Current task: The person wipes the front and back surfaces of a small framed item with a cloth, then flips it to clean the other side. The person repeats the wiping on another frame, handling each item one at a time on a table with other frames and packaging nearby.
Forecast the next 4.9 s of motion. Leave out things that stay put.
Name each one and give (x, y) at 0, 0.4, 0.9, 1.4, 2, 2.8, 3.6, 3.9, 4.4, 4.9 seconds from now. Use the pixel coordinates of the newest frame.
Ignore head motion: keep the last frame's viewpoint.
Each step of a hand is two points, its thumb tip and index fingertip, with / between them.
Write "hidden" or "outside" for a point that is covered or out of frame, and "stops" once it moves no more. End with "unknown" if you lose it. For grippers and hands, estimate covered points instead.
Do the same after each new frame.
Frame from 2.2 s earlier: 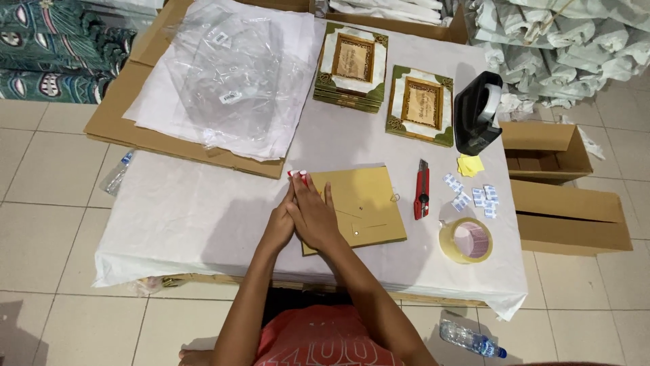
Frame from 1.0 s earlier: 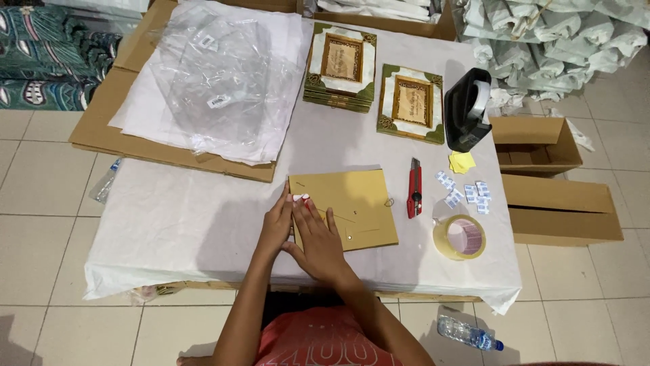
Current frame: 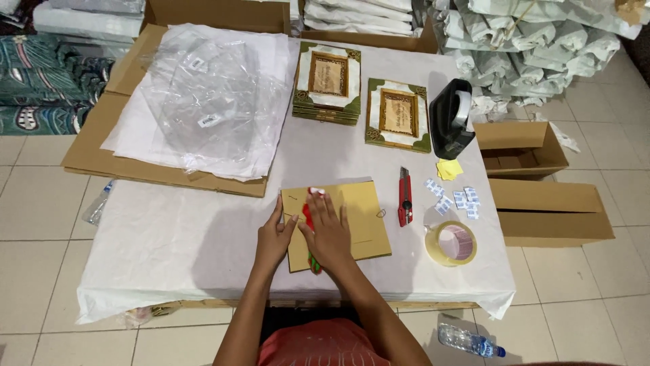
red, green and white cloth: (310, 219) (315, 211) (360, 203) (369, 231) (373, 211) (372, 215) (374, 212) stops
green and white picture frame: (335, 225) (335, 224) (330, 224) (330, 227) (323, 230) (413, 128) (395, 113) stops
left hand: (296, 218)/(280, 199) (294, 216)/(280, 198) (288, 217)/(279, 200) (290, 216)/(281, 197) (289, 216)/(282, 212) (433, 160)/(448, 154) (402, 150)/(418, 141) (380, 127)/(390, 126) (324, 95)/(293, 87) (321, 87)/(298, 78)
right hand: (298, 222)/(308, 196) (309, 206)/(313, 186) (359, 200)/(365, 182) (365, 235)/(373, 211) (375, 207)/(374, 190) (376, 211)/(373, 194) stops

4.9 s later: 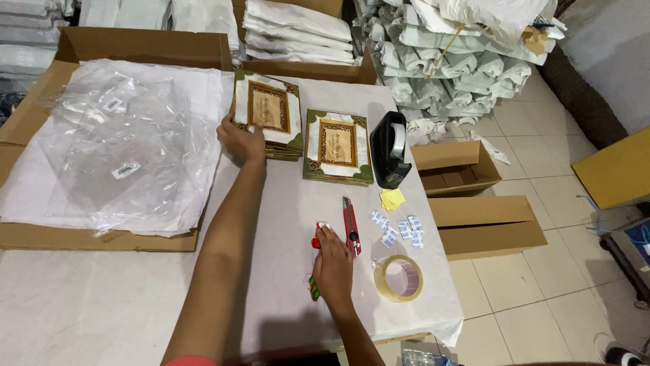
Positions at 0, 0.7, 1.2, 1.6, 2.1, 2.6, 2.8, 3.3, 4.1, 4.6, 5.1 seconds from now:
red, green and white cloth: (318, 250) (319, 250) (327, 251) (305, 235) (290, 258) (280, 286) (292, 264) (296, 262) (299, 280) (291, 284) (291, 279)
green and white picture frame: (268, 108) (253, 218) (260, 257) (263, 258) (260, 257) (267, 262) (268, 263) (266, 272) (258, 283) stops
left hand: (255, 125)/(230, 117) (221, 220)/(191, 207) (242, 282)/(202, 256) (256, 320)/(212, 260) (257, 320)/(214, 262) (259, 332)/(218, 262) (258, 330)/(217, 262) (243, 297)/(218, 269) (214, 280)/(217, 264) stops
right hand: (324, 253)/(318, 230) (324, 250)/(318, 232) (338, 254)/(331, 236) (309, 228)/(312, 210) (273, 276)/(294, 247) (266, 309)/(283, 274) (279, 281)/(298, 251) (284, 276)/(301, 249) (292, 291)/(307, 262) (296, 290)/(298, 264) (295, 287)/(297, 263)

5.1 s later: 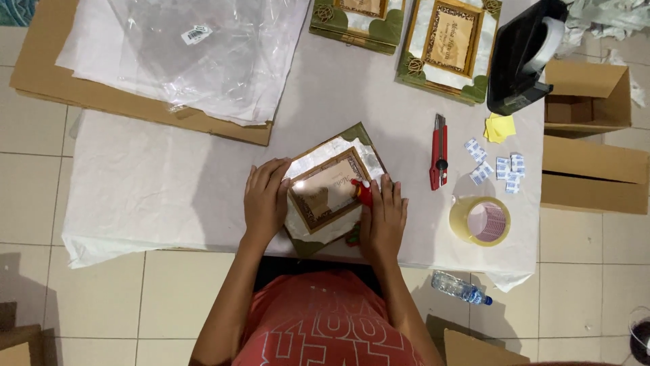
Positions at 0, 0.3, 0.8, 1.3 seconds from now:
left hand: (288, 178)/(290, 162) (287, 180)/(291, 164) (287, 180)/(292, 163) (287, 172)/(279, 150)
right hand: (366, 205)/(373, 181) (374, 207)/(376, 187) (374, 206)/(376, 185) (380, 203)/(385, 182)

